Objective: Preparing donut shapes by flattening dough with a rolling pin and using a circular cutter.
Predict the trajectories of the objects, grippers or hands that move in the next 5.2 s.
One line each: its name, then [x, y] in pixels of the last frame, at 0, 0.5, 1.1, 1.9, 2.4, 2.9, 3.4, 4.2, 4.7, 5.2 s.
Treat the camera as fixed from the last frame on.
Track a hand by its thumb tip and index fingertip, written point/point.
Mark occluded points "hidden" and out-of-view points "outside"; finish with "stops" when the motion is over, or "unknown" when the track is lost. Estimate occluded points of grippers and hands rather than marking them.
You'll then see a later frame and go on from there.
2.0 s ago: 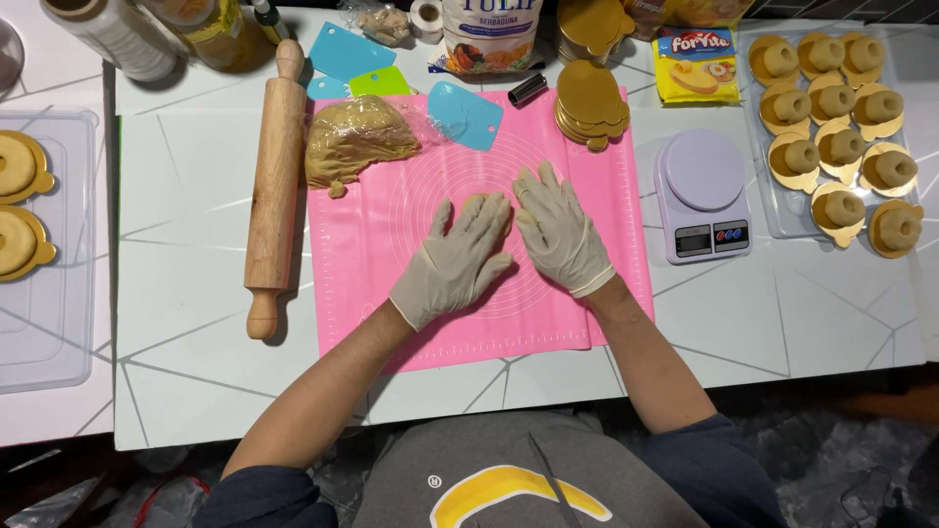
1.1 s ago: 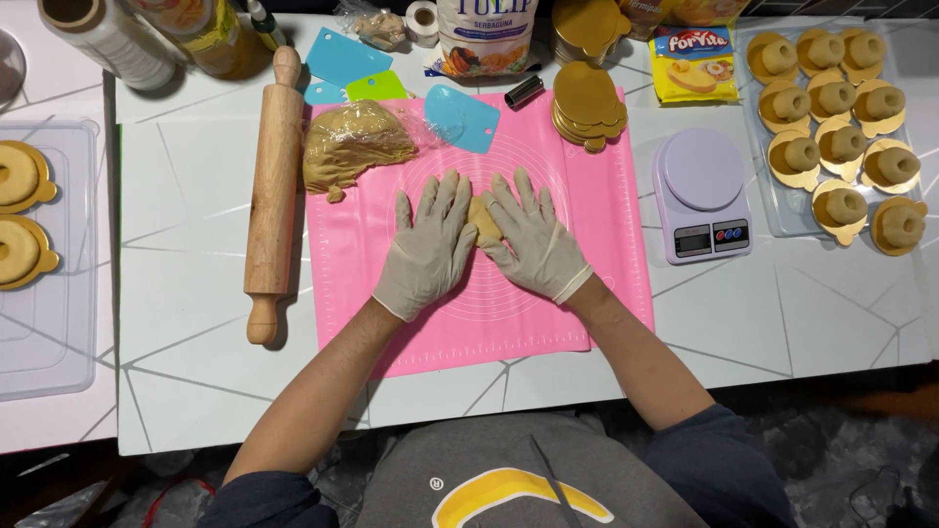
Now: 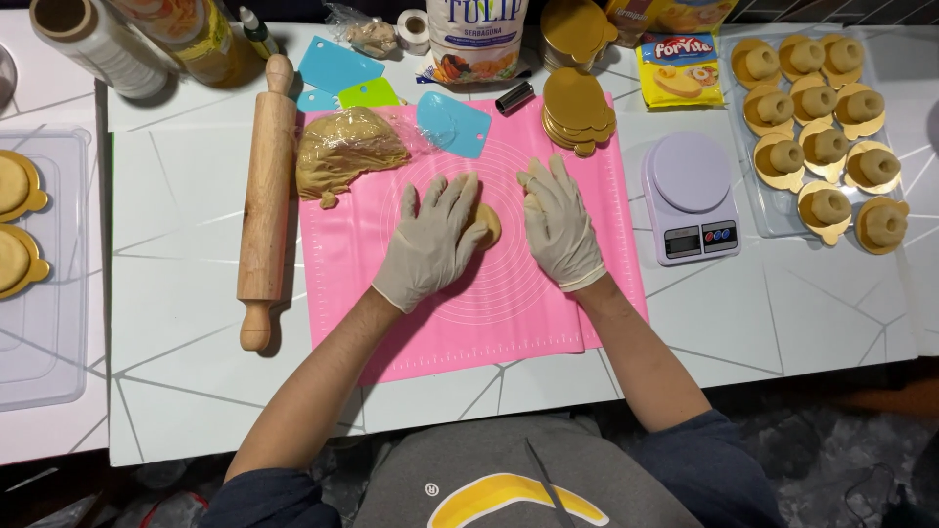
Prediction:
left hand: [486, 227]/[478, 181] [436, 200]/[443, 174] [450, 266]/[466, 228] [442, 260]/[457, 220] [473, 281]/[486, 233] [407, 239]/[407, 186] [422, 245]/[431, 194] [535, 255]/[515, 182] [478, 208]/[456, 151] [428, 272]/[421, 234]
right hand: [530, 203]/[519, 177] [501, 219]/[491, 191] [482, 240]/[471, 203] [469, 299]/[464, 247] [513, 255]/[504, 223] [475, 286]/[469, 244] [454, 283]/[449, 236] [555, 213]/[546, 183] [558, 213]/[549, 184] [467, 269]/[462, 217]

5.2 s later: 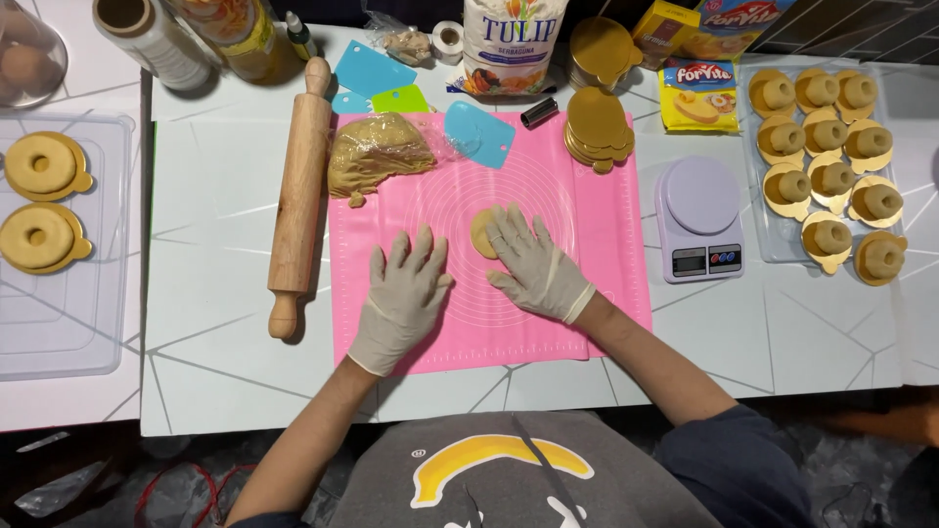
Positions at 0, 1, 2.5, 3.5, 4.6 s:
small metal circular cutter: [538, 111] [538, 113] [519, 216] [497, 233] [497, 233]
left hand: [449, 277]/[445, 240] [509, 287]/[494, 223] [506, 286]/[505, 232] [442, 235]/[440, 196] [443, 236]/[442, 197]
right hand: [486, 276]/[485, 226] [541, 144]/[538, 118] [514, 234]/[513, 213] [504, 256]/[506, 232] [507, 249]/[504, 236]

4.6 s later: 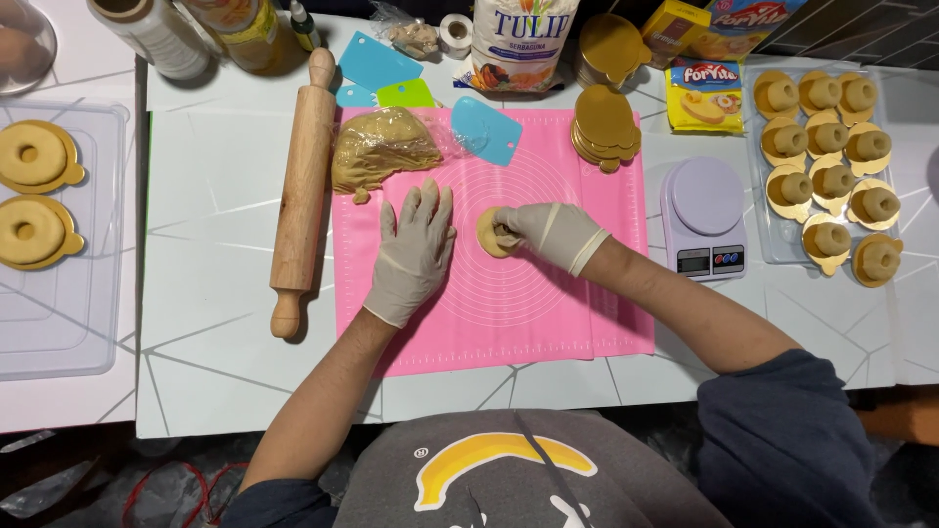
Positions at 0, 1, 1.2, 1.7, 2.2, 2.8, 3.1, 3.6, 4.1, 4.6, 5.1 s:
small metal circular cutter: [503, 230] [513, 224] [530, 202] [491, 230] [507, 240] [548, 142] stops
small dough cutout: hidden hidden hidden hidden [487, 278] [379, 175] [363, 170] hidden hidden hidden hidden
left hand: [450, 232]/[450, 193] [501, 269]/[503, 234] [501, 265]/[508, 228] [479, 233]/[476, 218] [494, 250]/[494, 230] [401, 183]/[383, 186] [395, 183]/[372, 157] [495, 240]/[492, 198] [517, 237]/[511, 194] [502, 235]/[497, 191] [513, 247]/[512, 204]
right hand: [513, 246]/[510, 233] [503, 238]/[506, 224] [522, 206]/[523, 191] [487, 241]/[505, 211] [482, 241]/[481, 229] [532, 149]/[549, 147] [570, 165]/[556, 151] [534, 220]/[506, 202] [543, 240]/[520, 211] [531, 242]/[509, 207] [540, 224]/[523, 196]

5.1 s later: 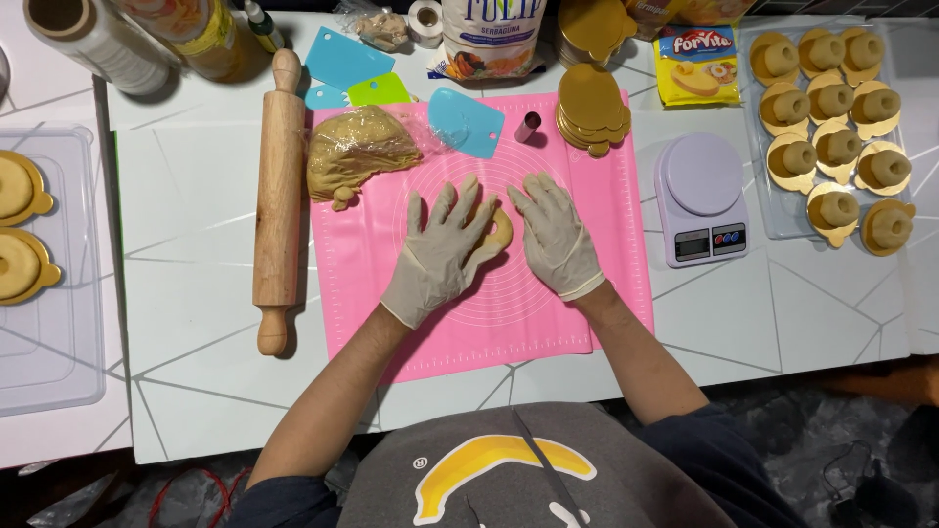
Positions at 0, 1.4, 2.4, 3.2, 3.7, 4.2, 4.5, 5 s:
round dough piece: [491, 230] [490, 230] [489, 232] [492, 231] [491, 241] [482, 233] [484, 232] [497, 258]
round gold cake board: [591, 97] [591, 97] [596, 96] [612, 110] [486, 197] [402, 197] [412, 201] [455, 216]
left hand: [500, 247]/[496, 201] [489, 257]/[485, 207] [414, 216]/[414, 187] [489, 257]/[482, 213] [452, 224]/[453, 184] [392, 184]/[394, 171] [396, 197]/[405, 185] [423, 191]/[444, 188]
right hand: [528, 218]/[509, 190] [519, 222]/[516, 183] [573, 109]/[600, 96] [633, 108]/[631, 117] [502, 196]/[513, 174] [479, 224]/[464, 210] [480, 235]/[476, 214] [486, 263]/[483, 248]

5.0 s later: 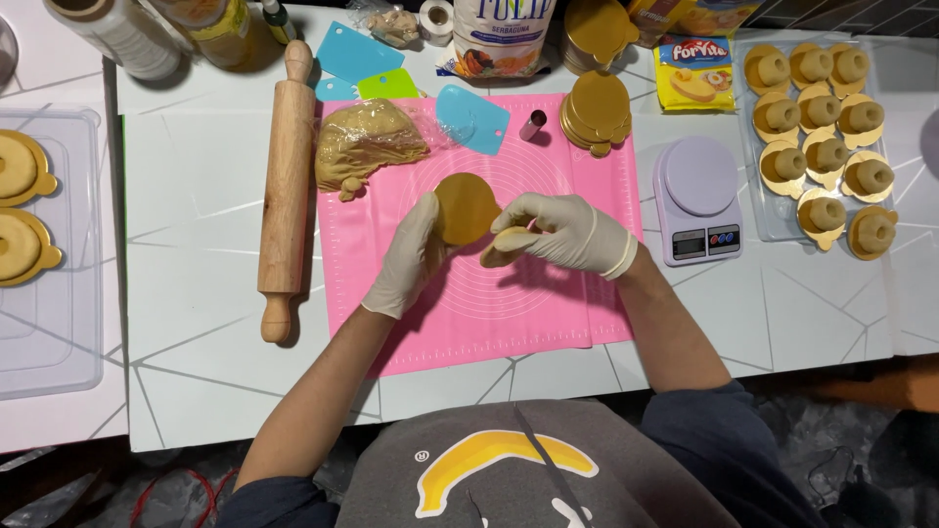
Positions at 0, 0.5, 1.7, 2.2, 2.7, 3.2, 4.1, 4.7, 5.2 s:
round dough piece: [506, 246] [485, 232] [468, 237] [471, 241] [457, 230] [451, 224] [467, 229] [473, 239] [466, 233]
round gold cake board: [462, 208] [481, 235] [469, 241] [470, 244] [459, 233] [452, 227] [467, 233] [474, 244] [467, 238]
left hand: [434, 181]/[451, 181] [448, 201]/[498, 197] [448, 198]/[471, 211] [454, 202]/[475, 215] [439, 192]/[467, 193] [431, 190]/[453, 190] [432, 195]/[473, 200] [438, 207]/[475, 212] [440, 196]/[477, 200]
right hand: [495, 252]/[492, 238] [478, 211]/[478, 202] [493, 235]/[478, 203] [501, 235]/[472, 208] [489, 246]/[469, 211] [476, 245]/[463, 203] [476, 238]/[461, 196] [521, 219]/[472, 201] [515, 223]/[469, 201]

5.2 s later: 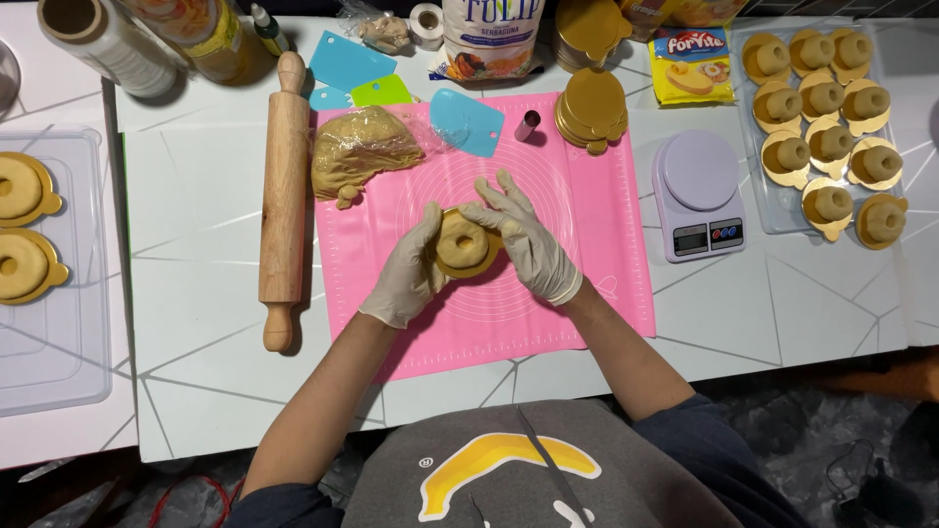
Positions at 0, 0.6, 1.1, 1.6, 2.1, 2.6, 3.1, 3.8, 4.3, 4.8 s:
round dough piece: [462, 239] [436, 210] [453, 228] [456, 242] [455, 244] [455, 242] [454, 232] [448, 217] [452, 225] [466, 241]
round gold cake board: [464, 243] [439, 212] [455, 231] [458, 245] [454, 247] [455, 245] [453, 235] [448, 218] [455, 226] [466, 243]
left hand: [435, 202]/[473, 205] [401, 193]/[439, 178] [423, 196]/[460, 192] [441, 202]/[457, 198] [449, 212]/[452, 218] [420, 198]/[465, 198] [452, 213]/[449, 187] [410, 195]/[448, 171] [415, 193]/[453, 179] [429, 204]/[473, 197]
right hand: [510, 228]/[464, 207] [466, 264]/[467, 199] [483, 248]/[465, 203] [478, 250]/[458, 210] [487, 246]/[463, 205] [478, 252]/[456, 215] [485, 244]/[473, 196] [450, 285]/[433, 241] [504, 221]/[505, 185] [489, 221]/[489, 200]

